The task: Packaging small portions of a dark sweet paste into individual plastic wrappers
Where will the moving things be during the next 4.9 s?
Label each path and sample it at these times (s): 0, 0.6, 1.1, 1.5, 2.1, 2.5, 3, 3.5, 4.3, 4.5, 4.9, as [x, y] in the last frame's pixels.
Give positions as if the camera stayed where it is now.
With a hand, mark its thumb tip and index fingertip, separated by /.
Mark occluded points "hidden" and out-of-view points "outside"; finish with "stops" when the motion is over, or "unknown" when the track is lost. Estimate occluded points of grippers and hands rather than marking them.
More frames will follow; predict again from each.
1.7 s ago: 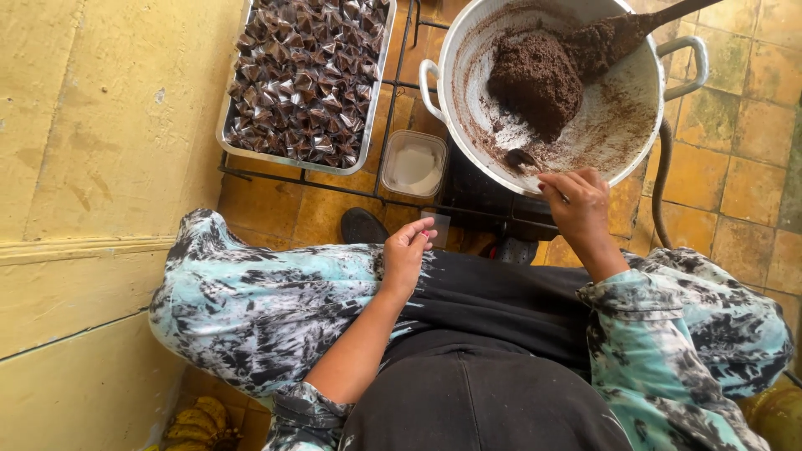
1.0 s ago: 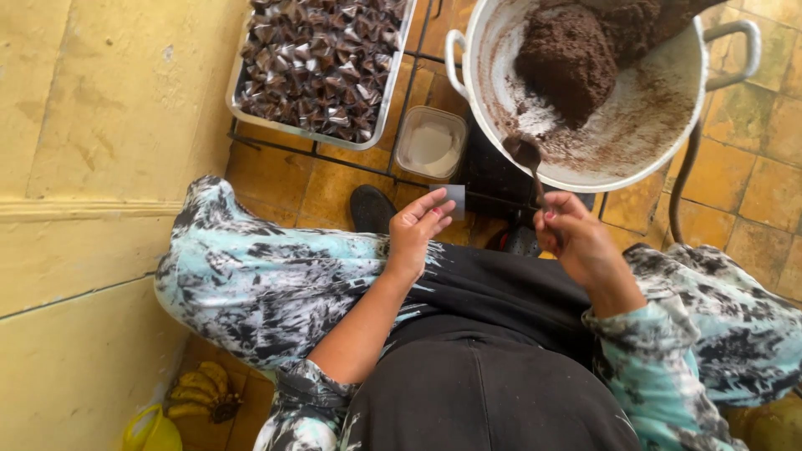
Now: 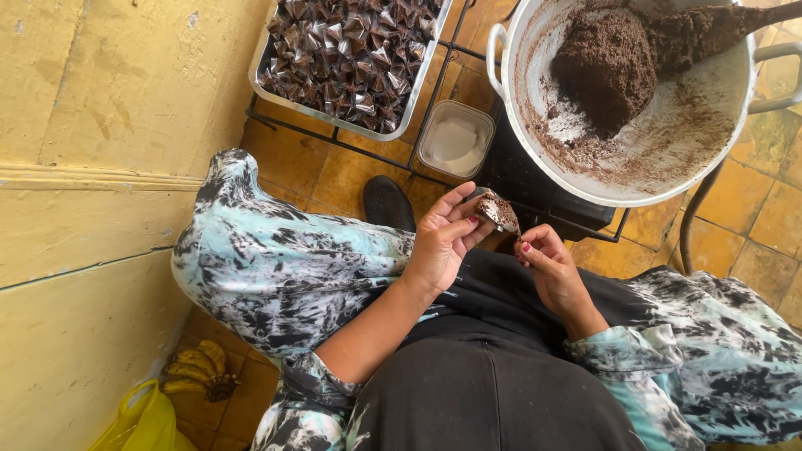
small metal spoon: [511, 225] [523, 217] [628, 162] [639, 180] stops
clear plastic wrapper for a paste portion: [482, 204] [480, 203] [482, 209] [508, 234] [518, 244] [508, 251] [528, 256] [548, 254] [584, 309] [558, 294] [566, 283]
left hand: [476, 219]/[472, 185] [469, 216]/[462, 181] [467, 220]/[459, 181] [490, 239]/[489, 200] [500, 241]/[500, 210] [492, 239]/[497, 213] [526, 270]/[529, 235] [552, 269]/[557, 241] [563, 314]/[565, 286] [559, 306]/[565, 263] [571, 298]/[570, 265]
right hand: [524, 245]/[524, 237] [535, 243]/[536, 235] [642, 186]/[645, 178] [551, 234]/[543, 216] [532, 248]/[528, 234] [537, 254]/[523, 240] [555, 260]/[546, 242] [568, 278]/[578, 272] [617, 286]/[609, 279] [624, 307]/[621, 288] [589, 299]/[596, 294]

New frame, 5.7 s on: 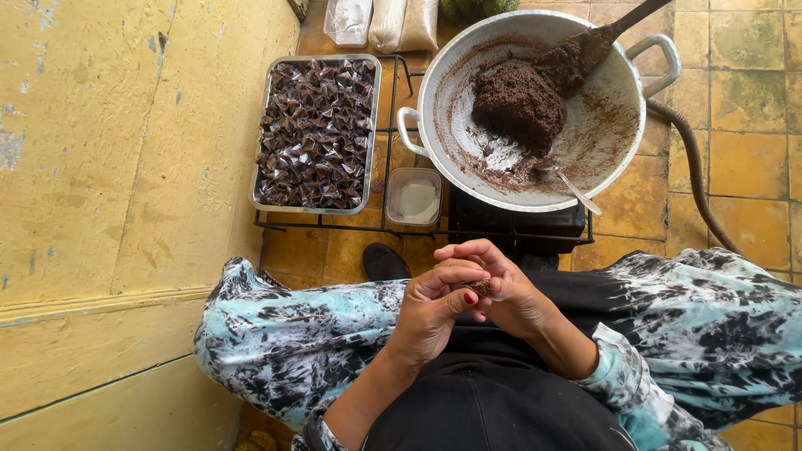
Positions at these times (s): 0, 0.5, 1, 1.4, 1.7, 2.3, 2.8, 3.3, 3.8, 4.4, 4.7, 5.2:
clear plastic wrapper for a paste portion: [479, 288] [478, 291] [475, 272] [474, 292] [474, 291] [464, 266] [463, 263] [466, 266] [470, 256] [477, 266] [476, 268] [467, 263]
left hand: [476, 292]/[482, 273] [481, 301]/[481, 276] [462, 278]/[466, 255] [464, 278]/[470, 273] [465, 274]/[468, 274] [453, 259]/[458, 248] [453, 261]/[459, 250] [458, 266]/[462, 254] [448, 263]/[456, 248] [470, 268]/[470, 253] [472, 271]/[470, 259] [450, 262]/[453, 248]
right hand: [494, 280]/[460, 250] [499, 290]/[462, 240] [475, 288]/[482, 268] [482, 279]/[476, 277] [476, 274]/[476, 277] [473, 276]/[468, 251] [472, 270]/[471, 252] [473, 271]/[469, 258] [487, 249]/[483, 247] [486, 263]/[485, 259] [483, 269]/[480, 261] [483, 257]/[474, 252]

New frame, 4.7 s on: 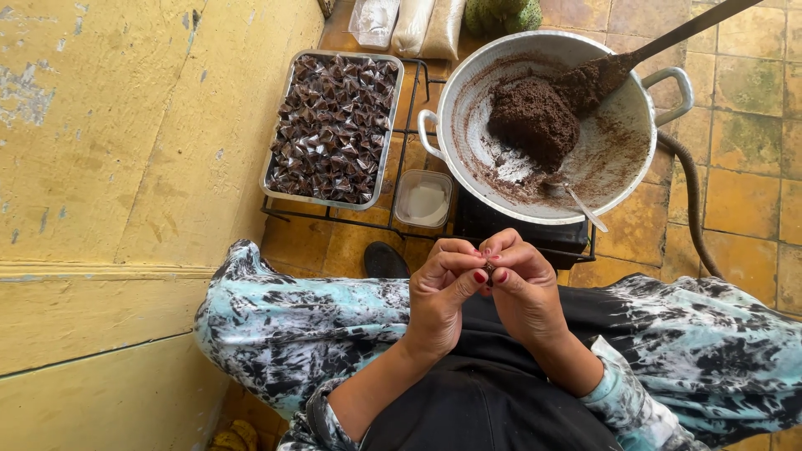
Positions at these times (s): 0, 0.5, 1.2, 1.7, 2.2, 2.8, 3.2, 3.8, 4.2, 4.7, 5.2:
clear plastic wrapper for a paste portion: [487, 268] [478, 263] [480, 263] [470, 253] [421, 215] [291, 126] hidden hidden hidden hidden hidden
left hand: [484, 271]/[482, 259] [462, 260]/[465, 247] [477, 267]/[472, 249] [461, 258]/[461, 242] [405, 215]/[413, 206] [293, 136]/[284, 124] [304, 132]/[299, 117] [453, 218]/[445, 225] [433, 205]/[427, 203] [412, 200]/[414, 195] [412, 198]/[411, 195]
right hand: [495, 269]/[492, 262] [494, 260]/[485, 254] [485, 262]/[483, 254] [479, 255]/[476, 249] [476, 238]/[470, 226] [484, 268]/[477, 265] [482, 264]/[475, 261] [476, 268]/[471, 265] [470, 275]/[467, 271] [457, 293]/[456, 290] [454, 307]/[449, 305]

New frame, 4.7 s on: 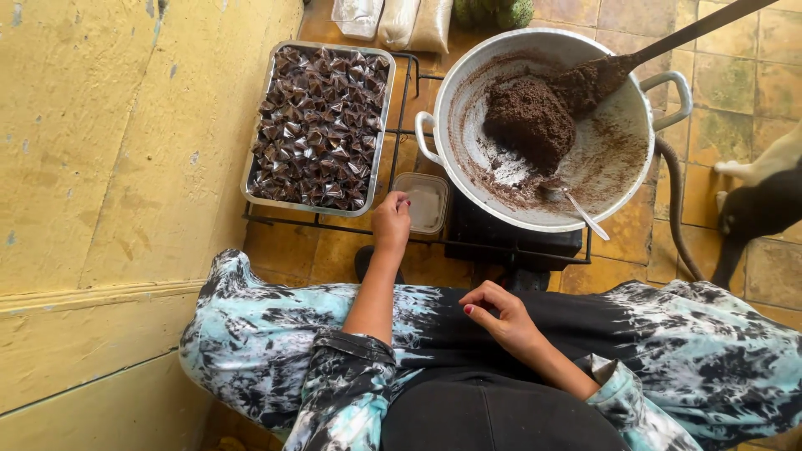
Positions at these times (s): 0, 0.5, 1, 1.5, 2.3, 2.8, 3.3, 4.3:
small metal spoon: [573, 203] [573, 203] [573, 203] [573, 203] [573, 203] [570, 195] [560, 171] [537, 163]
clear plastic wrapper for a paste portion: [409, 203] [405, 202] [402, 199] [399, 196] [410, 200] [398, 223] [388, 242] [390, 244]
left hand: [406, 203]/[408, 197] [408, 202]/[406, 199] [402, 200]/[402, 193] [395, 192]/[396, 183] [407, 196]/[407, 191] [390, 217]/[391, 212] [379, 247]/[382, 242] [384, 246]/[388, 241]
right hand: [463, 307]/[461, 304] [460, 321]/[454, 319] [455, 328]/[451, 325] [457, 328]/[452, 326] [521, 267]/[516, 261] [591, 231]/[586, 213] [564, 183]/[559, 176] [552, 182]/[545, 178]

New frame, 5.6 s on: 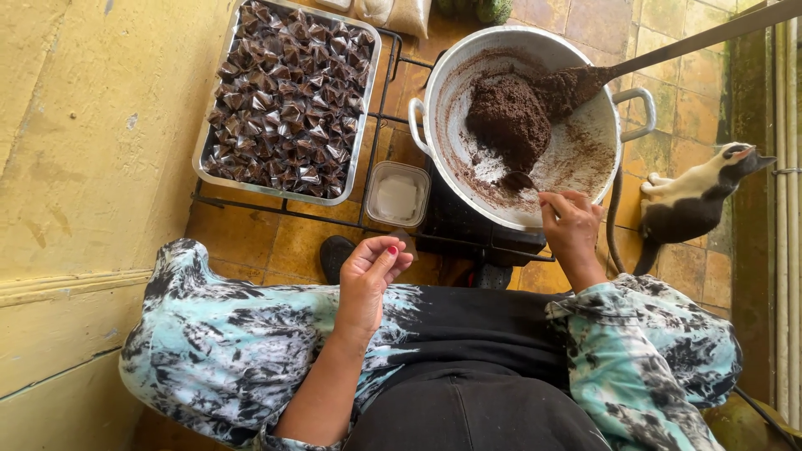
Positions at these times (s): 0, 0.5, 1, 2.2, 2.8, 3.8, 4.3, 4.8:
small metal spoon: [530, 188] [540, 191] [513, 215] [487, 248] [492, 259] [542, 207] [563, 200] [563, 200]
clear plastic wrapper for a paste portion: [401, 246] [407, 241] [448, 221] [448, 233] [445, 242] [452, 244] [466, 254] [463, 270]
left hand: [394, 249]/[395, 241] [406, 246]/[405, 229] [443, 237]/[441, 208] [451, 250]/[440, 214] [445, 259]/[435, 221] [439, 261]/[431, 217] [448, 249]/[457, 238] [448, 260]/[454, 252]
right hand: [546, 203]/[542, 199] [585, 210]/[566, 198] [528, 257]/[519, 237] [503, 274]/[497, 261] [511, 275]/[505, 262] [549, 229]/[552, 222] [479, 268]/[478, 248] [488, 274]/[475, 260]

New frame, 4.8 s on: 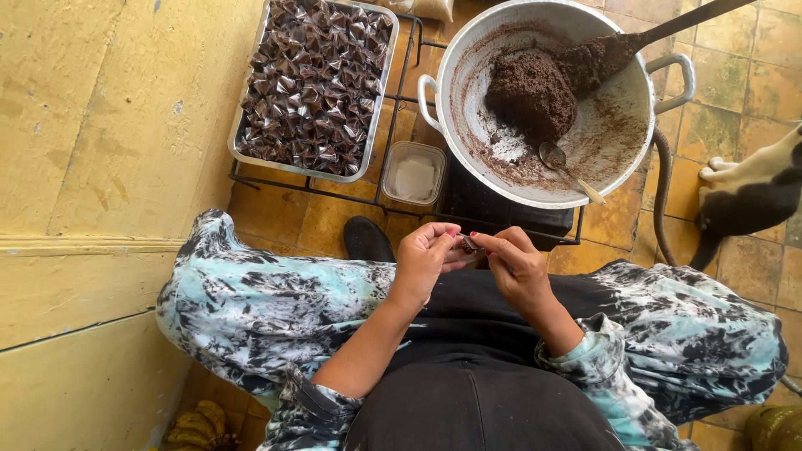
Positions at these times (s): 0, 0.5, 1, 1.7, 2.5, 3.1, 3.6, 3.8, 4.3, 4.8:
clear plastic wrapper for a paste portion: [465, 244] [468, 245] [472, 241] [489, 255] [488, 258] [480, 263] [485, 255] [481, 239] [485, 240] [492, 246]
left hand: [451, 234]/[459, 228] [474, 257]/[477, 228] [476, 246]/[480, 224] [485, 265]/[490, 244] [493, 270]/[493, 243] [474, 246]/[485, 233] [474, 240]/[477, 234] [472, 235]/[475, 224] [474, 240]/[479, 231] [485, 241]/[489, 228]
right hand: [489, 248]/[474, 233] [497, 252]/[492, 228] [494, 255]/[499, 249] [504, 258]/[496, 223] [503, 254]/[487, 210] [497, 252]/[496, 250] [498, 252]/[496, 232] [489, 254]/[491, 229] [490, 244]/[493, 230] [500, 244]/[496, 231]

